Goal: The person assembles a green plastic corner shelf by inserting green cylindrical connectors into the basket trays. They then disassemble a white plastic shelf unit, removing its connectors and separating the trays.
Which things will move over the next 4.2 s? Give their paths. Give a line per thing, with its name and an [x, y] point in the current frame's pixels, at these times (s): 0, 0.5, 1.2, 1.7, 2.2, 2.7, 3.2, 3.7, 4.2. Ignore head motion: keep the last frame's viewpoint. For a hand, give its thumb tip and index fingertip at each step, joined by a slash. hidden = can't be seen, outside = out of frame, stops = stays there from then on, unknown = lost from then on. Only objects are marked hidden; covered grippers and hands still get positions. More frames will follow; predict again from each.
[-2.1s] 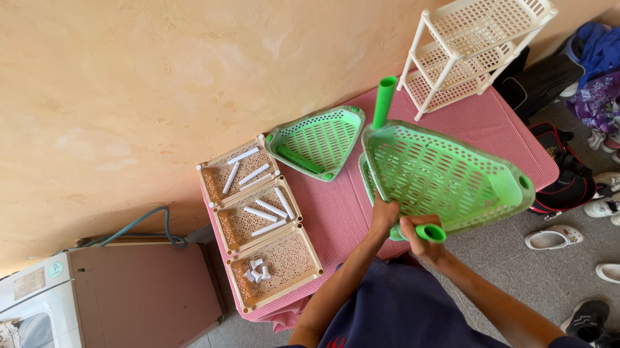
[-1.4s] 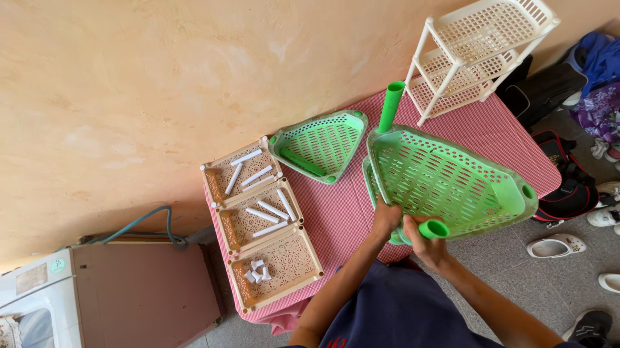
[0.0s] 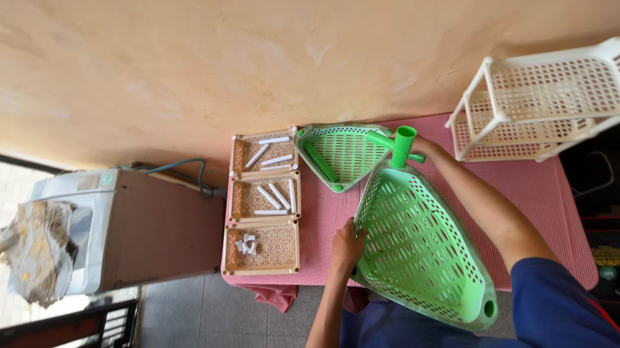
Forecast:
green triangular basket tray: [418, 249] [414, 244] [414, 246] [410, 243] [409, 240] [410, 242] [410, 242] [414, 239] [414, 234]
green plastic tube: [392, 146] [337, 161] stops
green plastic tube: [402, 147] [398, 148] [402, 145] [390, 139] [386, 136] [392, 135] [390, 136] [396, 96] [372, 152]
right hand: [388, 152]/[386, 144] [359, 138]/[358, 132] [377, 154]/[385, 162] [370, 144]/[377, 156] [370, 142]/[377, 156] [372, 140]/[378, 154] [371, 142]/[378, 157] [385, 96]/[388, 99] [368, 163]/[368, 159]

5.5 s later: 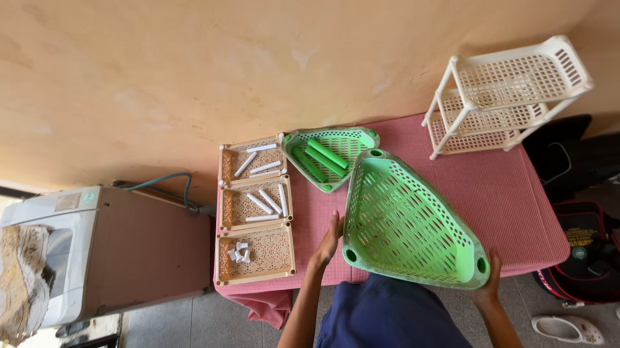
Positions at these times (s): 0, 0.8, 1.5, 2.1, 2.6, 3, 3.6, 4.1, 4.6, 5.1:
green triangular basket tray: [409, 224] [406, 204] [399, 217] [399, 215] [405, 208] [406, 199] [407, 202] [424, 208] [413, 216] [418, 206]
green triangular basket tray: hidden [359, 251] [335, 251] [334, 251] [338, 247] [347, 251] [336, 228] [347, 232] [344, 256] [349, 245]
green plastic tube: hidden [437, 267] [403, 293] [408, 291] [413, 283] [400, 255] [380, 215] [365, 183] [356, 197] [364, 183]
green plastic tube: hidden [346, 234] [382, 254] [385, 253] [383, 265] [380, 281] [395, 270] [391, 276] [403, 284] [415, 272]
green plastic tube: hidden [331, 176] [340, 180] [337, 181] [341, 174] [340, 156] [333, 178] [362, 231] [380, 244] [383, 262]
left hand: [333, 215]/[348, 215] [362, 240]/[356, 223] [394, 264]/[384, 247] [397, 262]/[385, 247] [403, 275]/[388, 261] [332, 196]/[331, 166] [345, 182]/[341, 172] [369, 239]/[359, 229] [382, 257]/[371, 246] [391, 275]/[380, 258]
right hand: [495, 248]/[473, 243] [530, 241]/[500, 221] [388, 230]/[399, 238] [393, 227]/[402, 227] [410, 225]/[419, 224] [432, 243]/[435, 234] [431, 265]/[434, 250] [379, 218]/[399, 229] [400, 230]/[411, 229] [430, 226]/[435, 225]

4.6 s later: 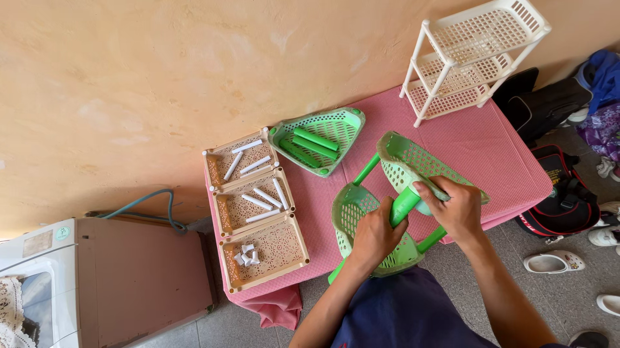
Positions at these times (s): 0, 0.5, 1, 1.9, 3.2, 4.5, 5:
green triangular basket tray: [426, 172] [431, 160] [413, 138] [399, 162] [428, 191] [415, 200] [401, 196]
green triangular basket tray: [368, 227] [372, 214] [363, 184] [346, 196] [365, 211] [363, 220] [364, 236]
green plastic tube: [367, 168] [374, 151] [343, 114] [320, 139] [354, 157] [332, 167] hidden
green plastic tube: [432, 238] [442, 223] hidden hidden hidden hidden hidden
green plastic tube: [400, 207] [408, 222] [401, 230] [410, 237] [415, 261] [407, 259] hidden
left hand: [405, 219]/[392, 211] [420, 232]/[404, 219] [420, 232]/[405, 218] [425, 247]/[421, 229] [365, 156]/[357, 151] [345, 166]/[339, 157] [328, 184]/[325, 178]
right hand: [419, 188]/[425, 186] [449, 175]/[450, 175] [411, 204]/[425, 195] [395, 210]/[403, 201] [378, 151]/[390, 120] [420, 252]/[413, 227] [410, 251]/[403, 230]

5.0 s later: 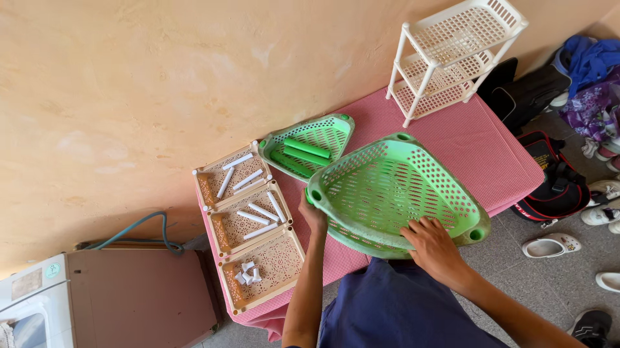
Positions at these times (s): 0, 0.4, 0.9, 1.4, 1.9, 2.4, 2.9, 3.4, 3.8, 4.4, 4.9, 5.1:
green triangular basket tray: [395, 196] [390, 210] [397, 205] [415, 192] [433, 112] [418, 158] [373, 161] [367, 155] [370, 145] [368, 151] stops
green triangular basket tray: [363, 240] [360, 242] [357, 244] [354, 246] [355, 226] [324, 246] [333, 254] [336, 253] [337, 249] [338, 246] [340, 245] [341, 242]
green plastic tube: hidden hidden hidden [312, 228] [287, 265] [263, 329] [279, 345] [283, 342] [284, 337] [284, 331] [286, 328] [285, 322]
green plastic tube: hidden hidden hidden hidden [350, 172] [295, 195] [295, 208] [298, 206] [298, 202] [301, 199] [305, 196] [310, 192]
green plastic tube: hidden hidden hidden hidden [434, 249] [409, 251] [415, 251] [416, 247] [417, 244] [417, 242] [419, 241] [425, 241]
left hand: [322, 191]/[318, 186] [321, 208]/[318, 203] [325, 216]/[321, 209] [318, 217]/[322, 225] [285, 248]/[293, 252] [249, 313]/[264, 314] [262, 332]/[280, 328] [266, 329]/[284, 325] [268, 325]/[285, 322] [268, 318]/[286, 316] [271, 313]/[287, 312] [272, 307]/[288, 307]
right hand: [410, 251]/[401, 230] [411, 181]/[419, 161] [389, 160]/[386, 145] [417, 135]/[413, 124] [485, 107]/[492, 96] [450, 181]/[465, 174] [397, 175]/[410, 170] [392, 167]/[404, 160] [396, 159]/[406, 152] [394, 164]/[402, 158] stops

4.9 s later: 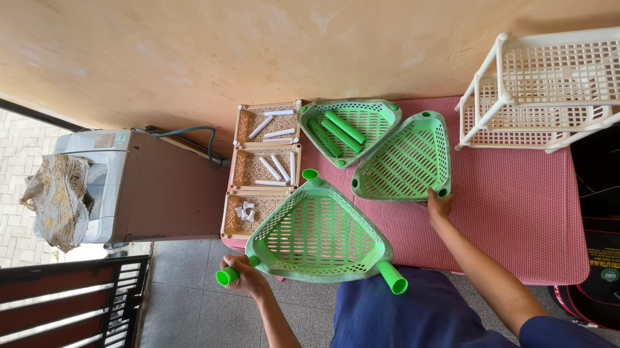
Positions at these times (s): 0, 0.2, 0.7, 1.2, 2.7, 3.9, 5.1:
green triangular basket tray: [318, 236] [320, 234] [339, 222] [329, 193] [307, 142] [316, 162] [305, 166]
green plastic tube: [232, 274] [235, 269] [244, 235] [240, 178] [364, 135] [298, 250] [298, 240]
green plastic tube: [311, 176] [317, 175] [339, 151] [409, 129] hidden [395, 173] [359, 187]
green plastic tube: [391, 276] [397, 280] [418, 265] [400, 290] [315, 231] [303, 217] [279, 232]
left hand: [228, 256]/[241, 262] [231, 252]/[243, 260] [243, 219]/[255, 230] [257, 153]/[255, 155] [274, 170]/[261, 151] [260, 215]/[254, 168] [284, 181]/[268, 163]
right hand: [429, 187]/[442, 188] [433, 190]/[441, 191] [412, 248]/[412, 220] [391, 202]/[394, 208] [314, 242]/[325, 247] [311, 244]/[299, 263] [305, 244]/[302, 257]

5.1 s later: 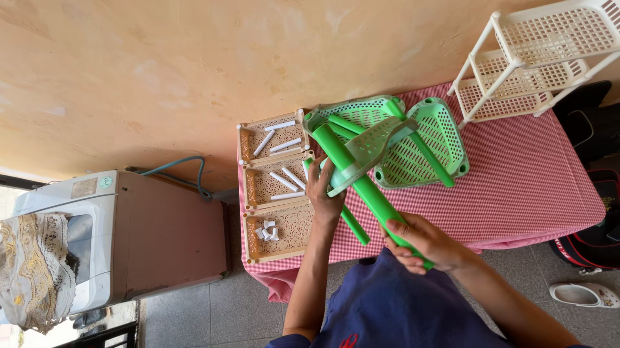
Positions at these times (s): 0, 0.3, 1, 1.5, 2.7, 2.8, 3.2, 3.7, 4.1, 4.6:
green triangular basket tray: [368, 153] [374, 149] [340, 148] [286, 194] [384, 152] [392, 151] [405, 168] [410, 161] [378, 148] [357, 162]
green plastic tube: [391, 220] [387, 226] [457, 230] [453, 187] [513, 113] stops
green plastic tube: [431, 159] [443, 160] [430, 145] [372, 146] [477, 178] [472, 186] [461, 212] [459, 212] [462, 228] [486, 156]
green plastic tube: [355, 224] [358, 221] [345, 220] [343, 252] [446, 170] [448, 170] [458, 173] [466, 162] [444, 143] [429, 123]
left hand: [344, 174]/[333, 156] [344, 173]/[334, 154] [291, 169]/[288, 155] [238, 228]/[236, 221] [316, 233]/[270, 232] [337, 228]/[283, 215] [409, 186]/[420, 132] [406, 179]/[411, 150] [362, 162]/[360, 136] [328, 185]/[312, 160]
right hand: [393, 225]/[389, 241] [389, 231]/[383, 245] [456, 245]/[440, 248] [443, 191]/[441, 197] [471, 169]/[453, 178] [468, 185]/[444, 179] [455, 215]/[437, 207] [453, 216]/[439, 207] [463, 240]/[445, 242] [492, 151]/[472, 156]

